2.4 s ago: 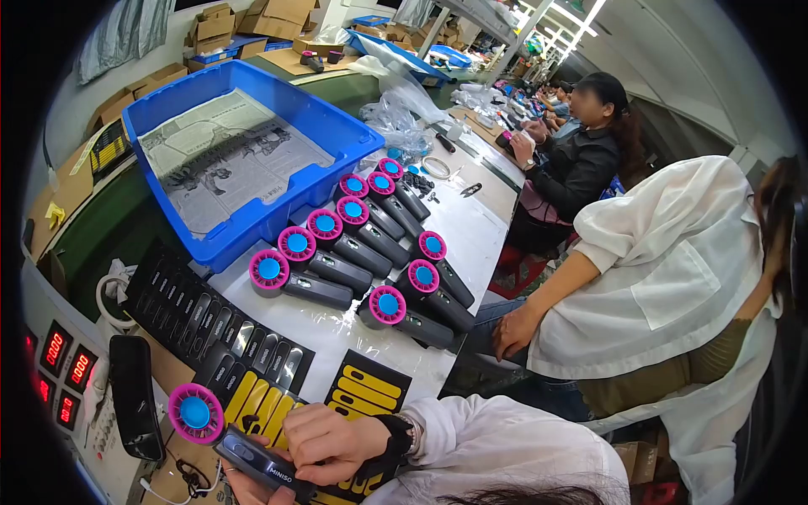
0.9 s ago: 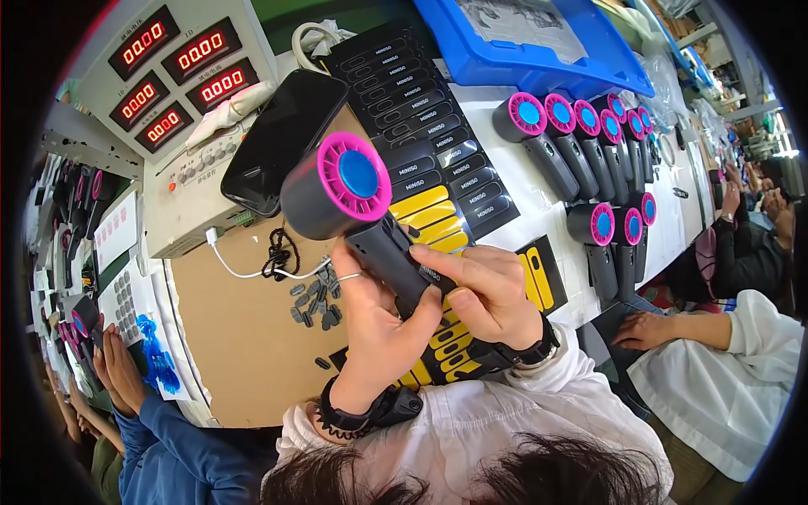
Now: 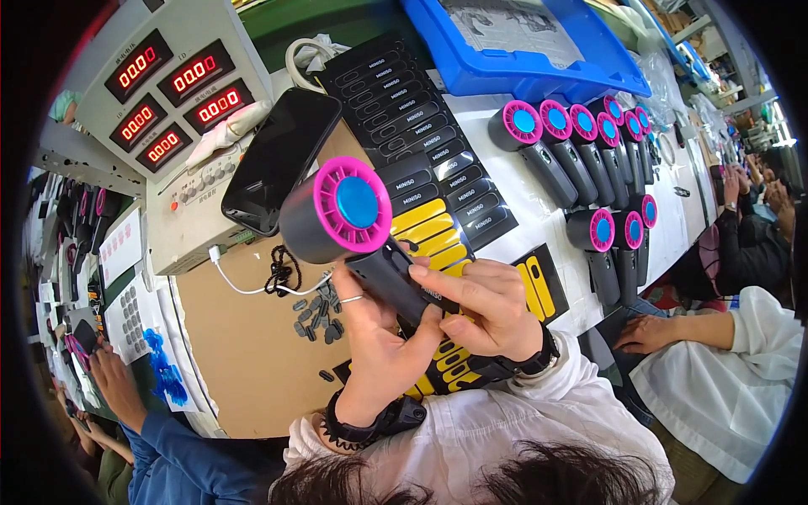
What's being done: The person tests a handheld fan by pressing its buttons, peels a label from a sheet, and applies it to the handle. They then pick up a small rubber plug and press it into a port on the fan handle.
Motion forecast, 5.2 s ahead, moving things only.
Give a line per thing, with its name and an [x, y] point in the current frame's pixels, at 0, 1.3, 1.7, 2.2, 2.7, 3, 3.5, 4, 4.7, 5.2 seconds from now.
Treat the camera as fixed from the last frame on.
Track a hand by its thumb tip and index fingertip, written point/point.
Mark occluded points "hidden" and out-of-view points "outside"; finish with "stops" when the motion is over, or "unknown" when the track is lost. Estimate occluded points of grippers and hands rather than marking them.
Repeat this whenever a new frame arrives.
gray handheld fan with pink and blue head: [369, 254] [195, 438] [195, 435] [196, 432] [378, 252] [430, 224] [425, 224] [413, 239] [393, 235] [409, 234]
black MINISO label: [417, 274] [224, 438] [224, 437] [224, 435] [405, 311] [450, 288] [443, 286] [430, 298] [412, 293] [425, 293]
left hand: [432, 310]/[368, 242] [252, 446]/[189, 429] [259, 447]/[194, 425] [260, 447]/[198, 423] [401, 341]/[378, 258] [441, 316]/[434, 220] [438, 312]/[423, 207] [429, 327]/[412, 222] [412, 323]/[400, 224] [424, 322]/[412, 222]
right hand: [436, 318]/[419, 265] [262, 461]/[227, 436] unknown

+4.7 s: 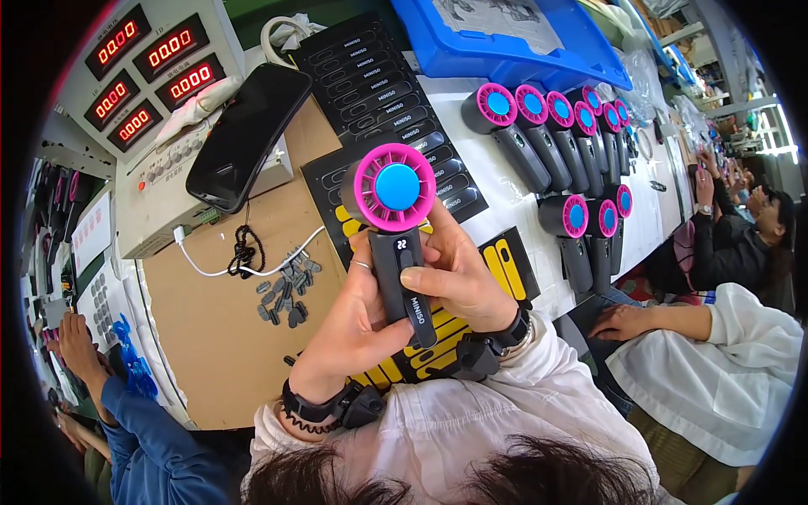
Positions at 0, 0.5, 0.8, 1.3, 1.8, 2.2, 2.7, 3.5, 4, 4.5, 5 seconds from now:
gray handheld fan with pink and blue head: [394, 235] [410, 233] [411, 233] [409, 230] [407, 231] [397, 232] [394, 231] [377, 222] [376, 222] [378, 225] [368, 225]
black MINISO label: [413, 293] [426, 293] [429, 293] [426, 289] [425, 291] [413, 276] [402, 277] [406, 273] [409, 266] [407, 265] [391, 266]
left hand: [413, 323]/[400, 223] [425, 322]/[413, 221] [428, 322]/[418, 222] [423, 318]/[416, 221] [423, 322]/[417, 227] [413, 316]/[421, 236] [399, 318]/[419, 234] [414, 313]/[398, 223] [419, 303]/[390, 220] [410, 302]/[394, 226] [367, 290]/[384, 235]

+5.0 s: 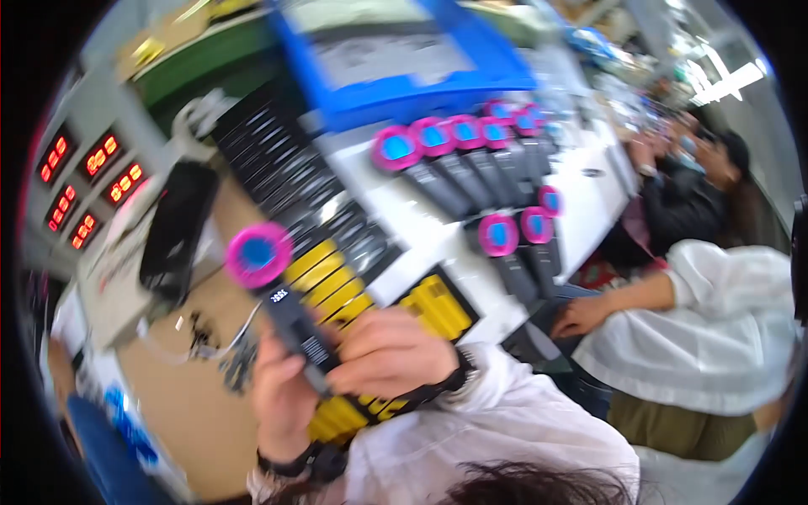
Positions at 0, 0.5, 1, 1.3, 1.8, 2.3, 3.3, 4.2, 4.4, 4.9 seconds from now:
gray handheld fan with pink and blue head: [280, 302] [273, 299] [270, 298] [269, 297] [270, 299] [289, 296] [267, 302] [263, 323] [260, 323] [256, 322]
black MINISO label: [304, 337] [307, 337] [307, 342] [303, 338] [305, 340] [323, 327] [393, 235] [395, 222] stops
left hand: [292, 362]/[298, 305] [274, 337]/[292, 301] [281, 336]/[297, 307] [280, 336]/[294, 305] [280, 336]/[292, 305] [302, 340]/[306, 308] [307, 358]/[286, 298] [308, 404]/[278, 308] [308, 405]/[277, 307] [301, 394]/[276, 303]
right hand: [340, 382]/[342, 376] [337, 384]/[343, 378] [340, 387]/[340, 379] [338, 385]/[343, 378] [338, 385]/[342, 378] [345, 361]/[348, 357] [456, 232]/[439, 230] [466, 241]/[442, 229] [467, 245]/[444, 231] [465, 251]/[440, 234]

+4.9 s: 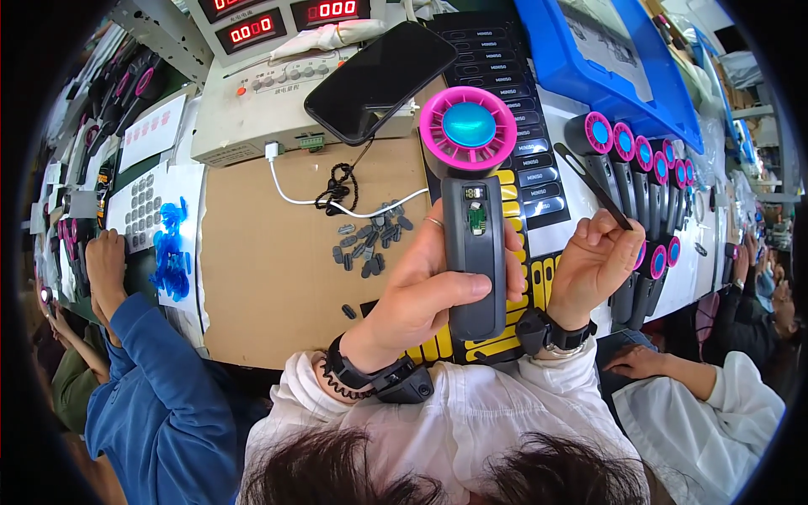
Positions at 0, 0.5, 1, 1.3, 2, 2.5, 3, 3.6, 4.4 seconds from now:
gray handheld fan with pink and blue head: [471, 197] [470, 194] [461, 186] [449, 180] [347, 202] [270, 260] [252, 283] [265, 262] [347, 256]
black MINISO label: [593, 187] [589, 193] [568, 203] [557, 203] [434, 291] [362, 357] [331, 347] [337, 332] [394, 348]
small gray oval rubber plug: hidden hidden hidden hidden hidden hidden hidden [371, 266] [405, 285]
left hand: [483, 286]/[492, 192] [481, 285]/[491, 191] [477, 269]/[480, 185] [486, 247]/[467, 177] [403, 257]/[377, 182] [303, 331]/[295, 220] [309, 342]/[272, 251] [318, 325]/[290, 243] [393, 336]/[370, 257]
right hand: [637, 242]/[626, 219] [628, 252]/[619, 230] [599, 269]/[597, 248] [576, 274]/[581, 255] [457, 342]/[467, 339] [415, 399]/[416, 395] [423, 275]/[415, 260] [386, 272]/[386, 262] [424, 282]/[407, 268]

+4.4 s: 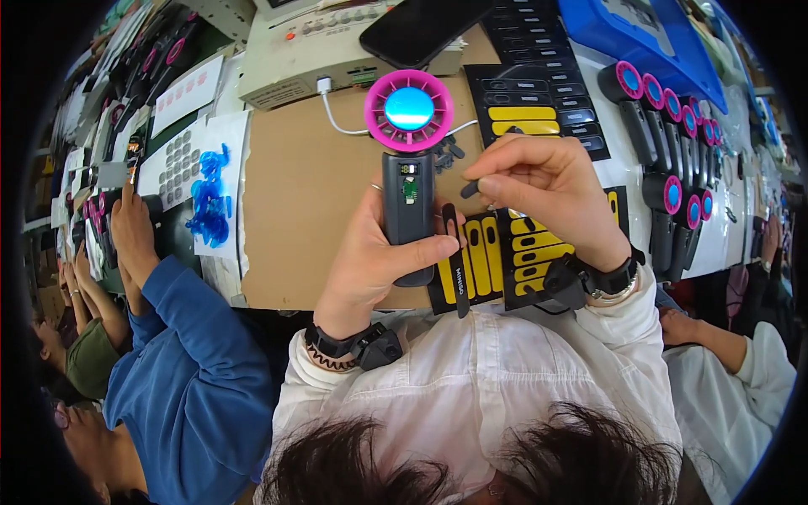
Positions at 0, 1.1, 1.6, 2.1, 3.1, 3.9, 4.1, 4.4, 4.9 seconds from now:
gray handheld fan with pink and blue head: [409, 164] [446, 159] [444, 157] [444, 159] [445, 159] [450, 159] [452, 159] [452, 158] [425, 138]
black MINISO label: [456, 261] [485, 262] [487, 260] [487, 260] [487, 263] [488, 271] [488, 272] [488, 273] [487, 234]
small gray oval rubber plug: [470, 189] [454, 181] [453, 180] [451, 179] [450, 185] [453, 185] [455, 186] [455, 187] [428, 159]
left hand: [457, 245]/[430, 170] [490, 242]/[459, 167] [493, 240]/[459, 165] [494, 236]/[459, 165] [489, 241]/[458, 166] [491, 252]/[463, 168] [491, 254]/[463, 170] [495, 254]/[465, 168] [486, 222]/[451, 153]
right hand: [488, 187]/[471, 173] [480, 185]/[460, 172] [478, 181]/[464, 169] [473, 180]/[459, 166] [501, 183]/[478, 157] [489, 225]/[468, 189] [489, 224]/[467, 191] [494, 229]/[470, 193] [525, 247]/[528, 209]

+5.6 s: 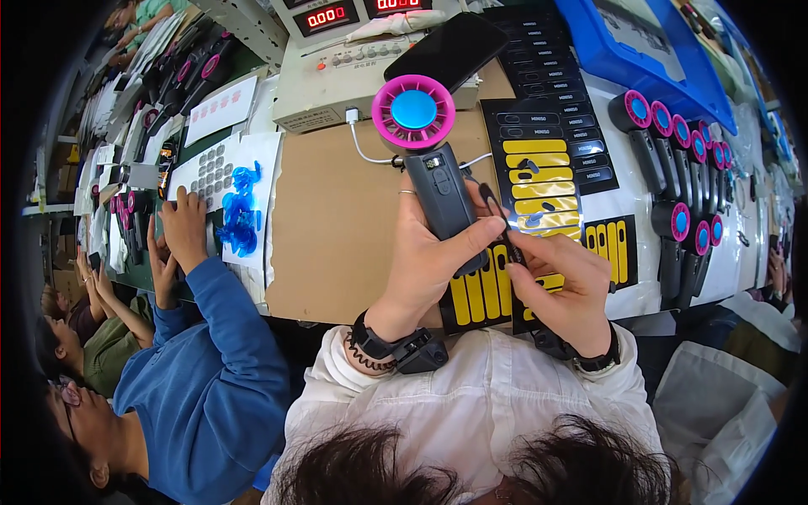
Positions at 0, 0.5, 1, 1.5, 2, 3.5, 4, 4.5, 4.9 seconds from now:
gray handheld fan with pink and blue head: [429, 160] [431, 156] [433, 161] [435, 162] [434, 162] [427, 173] [413, 177] [419, 172] [423, 171]
black MINISO label: [504, 230] [489, 225] [471, 211] [470, 210] hidden [458, 213] [456, 207] [461, 203] [464, 203]
left hand: [496, 222]/[460, 172] [400, 178]/[460, 165] [407, 180]/[449, 158] [408, 182]/[451, 159] [408, 182]/[453, 161] [457, 193]/[445, 161] [420, 182]/[434, 156] [423, 172]/[439, 153] [430, 168]/[444, 151]
right hand: [519, 270]/[520, 235] [500, 250]/[495, 219] [489, 245]/[481, 214] [488, 246]/[480, 215] unknown

